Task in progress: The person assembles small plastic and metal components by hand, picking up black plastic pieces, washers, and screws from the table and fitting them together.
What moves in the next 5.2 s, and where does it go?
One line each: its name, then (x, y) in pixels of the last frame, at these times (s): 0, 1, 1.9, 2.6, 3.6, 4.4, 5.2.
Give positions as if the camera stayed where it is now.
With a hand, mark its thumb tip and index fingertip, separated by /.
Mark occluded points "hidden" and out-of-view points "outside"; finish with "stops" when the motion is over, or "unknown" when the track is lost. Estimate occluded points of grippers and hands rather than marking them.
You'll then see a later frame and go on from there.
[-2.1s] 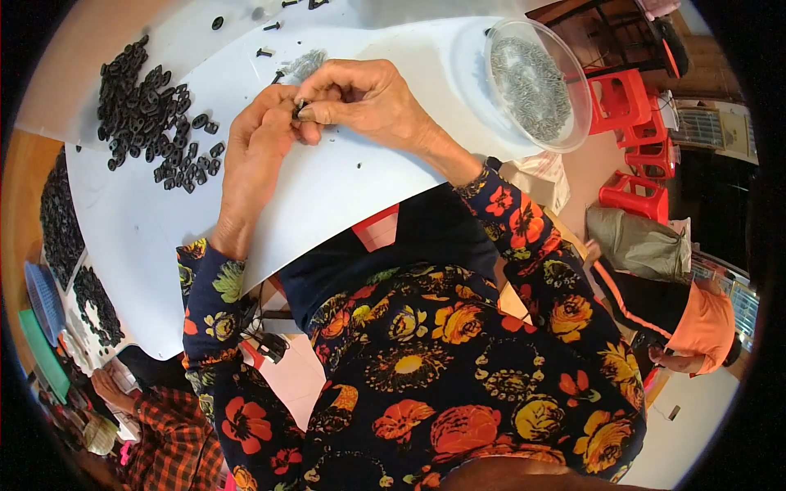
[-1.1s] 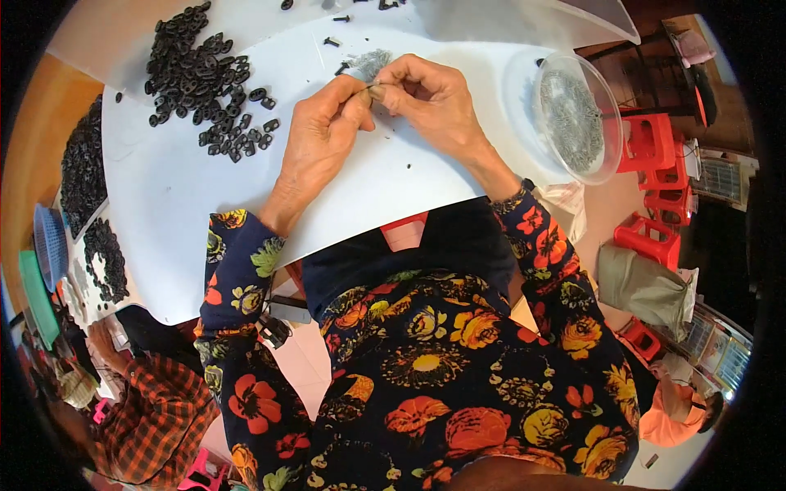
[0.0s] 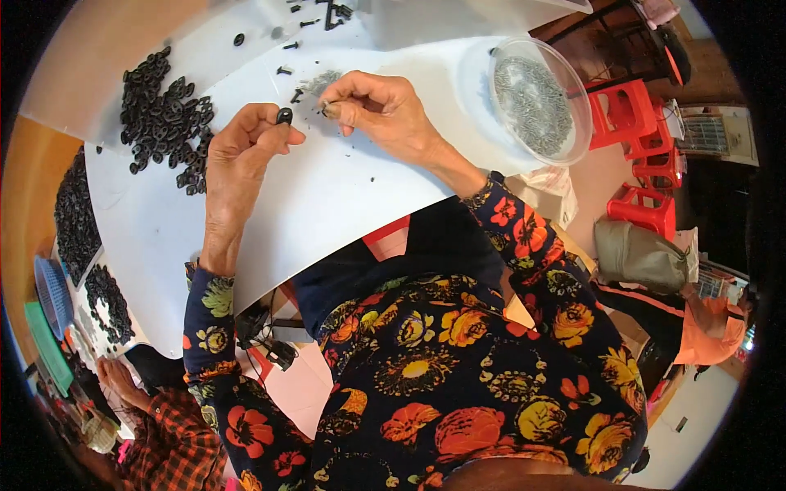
black oval plastic plate: (284, 117) (299, 104) (315, 111) (315, 115) (289, 119) (274, 109) (302, 118)
small black square plastic piece: (325, 109) (323, 115) (322, 120) (317, 125) hidden hidden (303, 131)
left hand: (280, 130)/(282, 123) (285, 108)/(295, 119) (308, 116)/(318, 124) (305, 112)/(310, 133) (280, 126)/(289, 121) (264, 114)/(268, 116) (288, 113)/(298, 133)
right hand: (334, 110)/(325, 105) (333, 115)/(326, 98) (332, 117)/(318, 96) (327, 125)/(314, 102) (303, 135)/(296, 116) (288, 130)/(289, 105) (309, 143)/(297, 110)

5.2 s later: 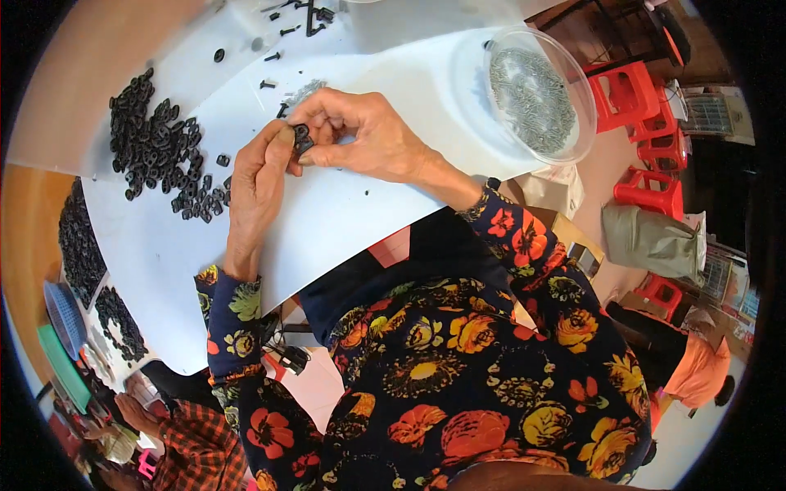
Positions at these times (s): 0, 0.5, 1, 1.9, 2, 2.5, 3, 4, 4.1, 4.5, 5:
left hand: (286, 129)/(298, 148) (298, 129)/(305, 149) (292, 120)/(304, 141) (297, 123)/(297, 150) (298, 124)/(295, 150) (301, 127)/(299, 153) (297, 127)/(298, 154) (344, 174)/(342, 174) (350, 174)/(348, 176) (354, 169)/(350, 172) (353, 169)/(352, 163)
right hand: (310, 158)/(296, 125) (318, 144)/(309, 124) (314, 150)/(303, 119) (310, 155)/(318, 124) (310, 155)/(318, 124) (312, 153)/(320, 129) (311, 155)/(320, 133) (260, 113)/(254, 108) (247, 148)/(237, 137) (243, 149)/(237, 145) (254, 151)/(245, 152)

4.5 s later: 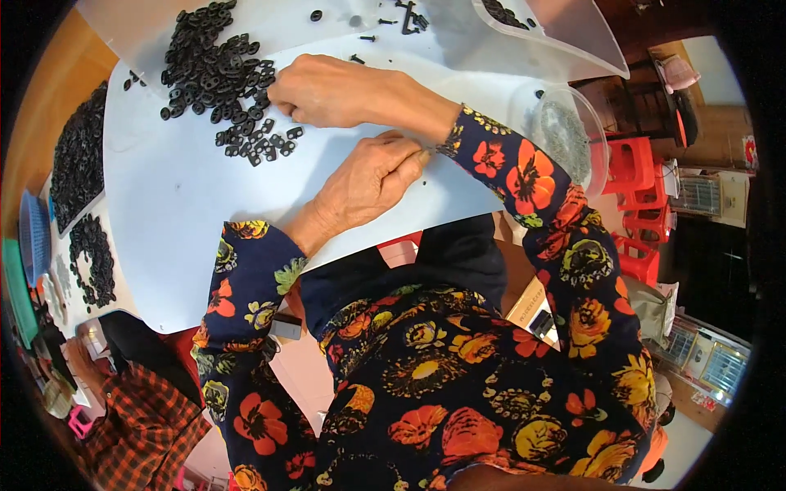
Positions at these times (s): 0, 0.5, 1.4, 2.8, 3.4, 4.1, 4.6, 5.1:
left hand: (424, 158)/(413, 161) (421, 158)/(416, 154) (384, 128)/(389, 140) (374, 125)/(383, 135) stops
right hand: (303, 109)/(298, 104) (315, 114)/(305, 113) (402, 117)/(397, 125) (402, 117)/(394, 109) (399, 117)/(392, 102) (388, 115)/(387, 118) stops

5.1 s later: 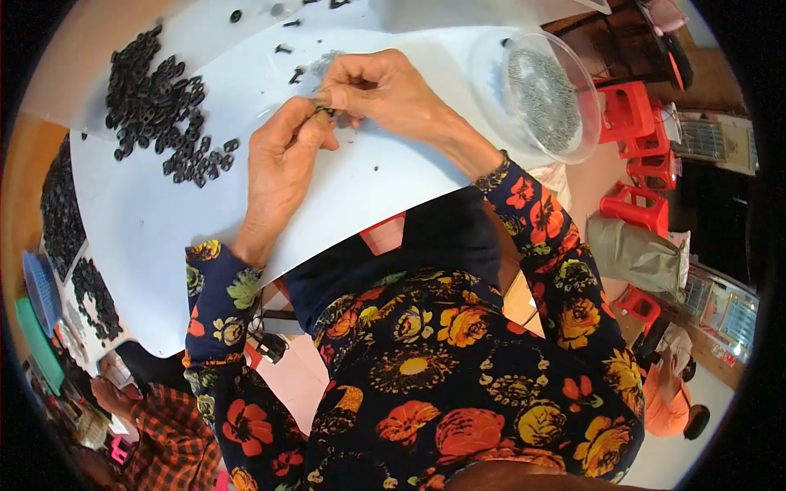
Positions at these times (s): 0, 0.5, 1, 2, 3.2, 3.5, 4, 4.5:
small black square plastic piece: (324, 110) (328, 95) (329, 100) (321, 100) (338, 78) (330, 88) (323, 99) (323, 101)
black oval plastic plate: hidden hidden hidden (280, 99) (319, 90) (308, 86) stops
left hand: (319, 116)/(325, 123) (324, 112)/(331, 116) (201, 120)/(203, 107) (283, 113)/(276, 97) (304, 92)/(317, 87) (298, 92)/(306, 82) (292, 89)/(308, 94) (292, 86)/(309, 98)
right hand: (322, 96)/(333, 105) (333, 93)/(343, 99) (333, 98)/(341, 103) (332, 102)/(326, 97) (350, 74)/(340, 75) (340, 90)/(327, 79) (329, 104)/(326, 79) (332, 104)/(329, 76)

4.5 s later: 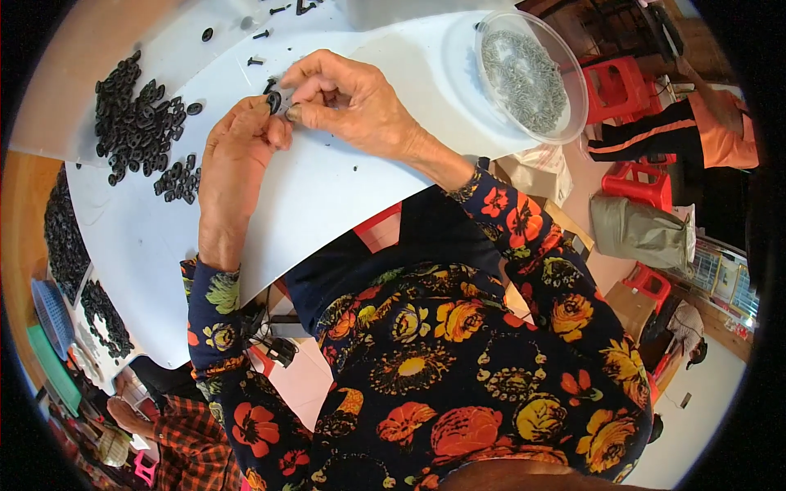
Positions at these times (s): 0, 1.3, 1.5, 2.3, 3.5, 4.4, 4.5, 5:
black oval plastic plate: (274, 102) (268, 114) (266, 114) (277, 102) (281, 113) (283, 118) (283, 118) (288, 122)
left hand: (257, 104)/(276, 113) (256, 101)/(269, 96) (259, 100)/(270, 98) (264, 105)/(284, 114) (267, 104)/(280, 124) (266, 107)/(277, 127) stops
right hand: (298, 116)/(291, 89) (292, 118)/(284, 102) (291, 124)/(286, 107) (294, 113)/(293, 99) (286, 138)/(278, 100) (283, 142)/(287, 109) (283, 141)/(287, 108) (288, 144)/(301, 112)

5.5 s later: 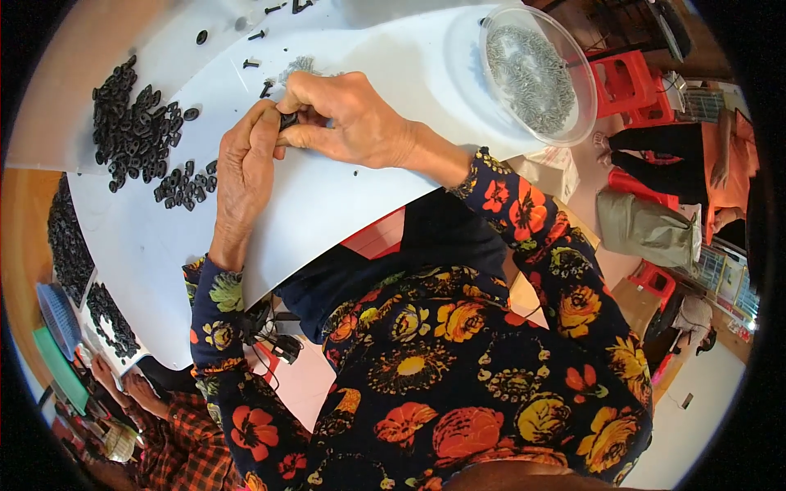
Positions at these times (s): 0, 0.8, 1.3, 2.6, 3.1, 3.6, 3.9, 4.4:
left hand: (271, 108)/(281, 132) (270, 105)/(287, 132) (271, 104)/(284, 134) (303, 122)/(307, 151) (306, 122)/(308, 146) (307, 122)/(306, 147) (309, 122)/(309, 145) (306, 121)/(304, 150)
right hand: (284, 141)/(293, 113) (287, 139)/(296, 113) (288, 134)/(296, 108) (281, 71)/(281, 69) (274, 77)/(279, 75) (272, 70)/(277, 63) (266, 87)/(266, 80) (265, 67)/(257, 64)

